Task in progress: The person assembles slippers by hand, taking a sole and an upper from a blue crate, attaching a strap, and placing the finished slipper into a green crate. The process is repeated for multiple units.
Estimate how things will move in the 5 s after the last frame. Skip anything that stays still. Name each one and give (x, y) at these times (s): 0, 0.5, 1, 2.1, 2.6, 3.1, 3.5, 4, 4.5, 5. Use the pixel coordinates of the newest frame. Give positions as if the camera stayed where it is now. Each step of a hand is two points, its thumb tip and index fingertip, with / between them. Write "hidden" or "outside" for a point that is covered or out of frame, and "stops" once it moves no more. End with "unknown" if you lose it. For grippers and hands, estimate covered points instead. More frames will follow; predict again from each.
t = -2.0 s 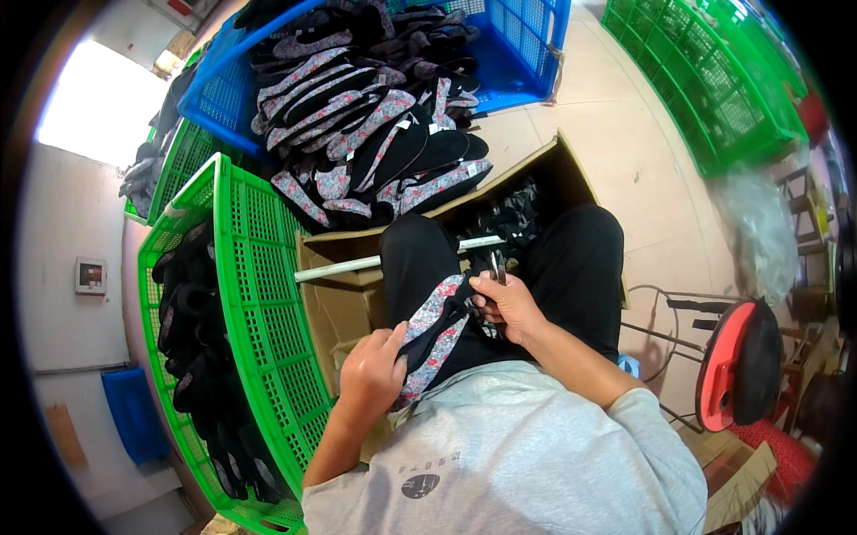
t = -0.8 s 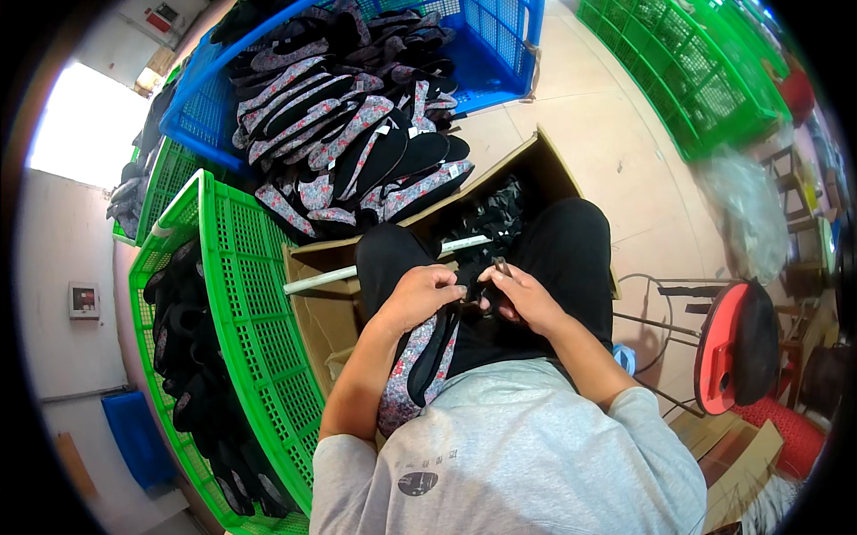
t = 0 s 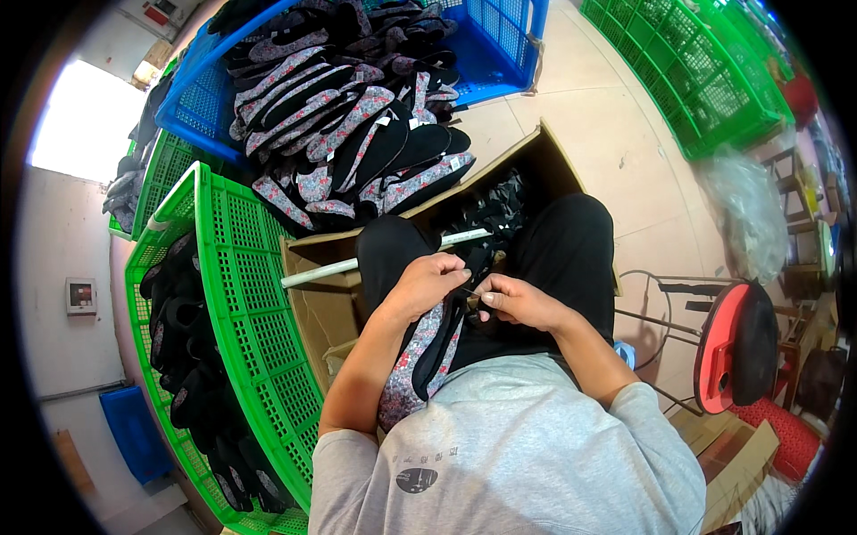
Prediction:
black slipper upper with floral trim: (424, 352) (425, 353) (425, 353) (424, 361) (428, 359) (430, 352) (432, 347) (432, 347) (435, 353) (447, 334)
dark metal scissors: (477, 301) (475, 297) (474, 297) (487, 296) (471, 310) (462, 304) (464, 303) (501, 264) (465, 285) (472, 259)
left hand: (466, 275)/(465, 278) (466, 275)/(466, 280) (467, 275)/(466, 279) (456, 310)/(473, 282) (440, 303)/(443, 294) unknown
right hand: (484, 297)/(479, 303) (476, 296)/(472, 301) (477, 296)/(475, 301) (494, 294)/(487, 299) (476, 314)/(468, 308) (463, 312)/(461, 301) (463, 310)/(461, 303) (501, 264)/(497, 263) (455, 307)/(459, 271) (466, 280)/(467, 244)

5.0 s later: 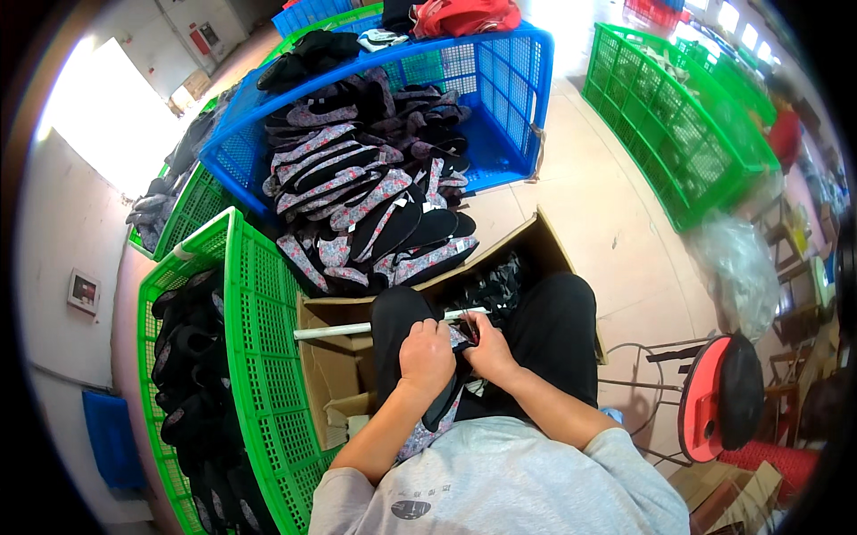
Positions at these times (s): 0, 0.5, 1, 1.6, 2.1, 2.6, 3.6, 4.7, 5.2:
left hand: (442, 349)/(443, 332) (450, 357)/(453, 348) (448, 352)/(450, 344) (448, 356)/(450, 348) (448, 355)/(451, 348) (449, 356)/(451, 348) (449, 354)/(452, 349) (451, 345)/(452, 336) (445, 353)/(448, 350)
right hand: (463, 347)/(466, 316) (459, 356)/(462, 319) (473, 343)/(465, 326) (468, 348)/(467, 341) (467, 347)/(466, 342) (466, 345)/(467, 342) (465, 346)/(467, 343) (458, 350)/(462, 325) (468, 345)/(461, 337)

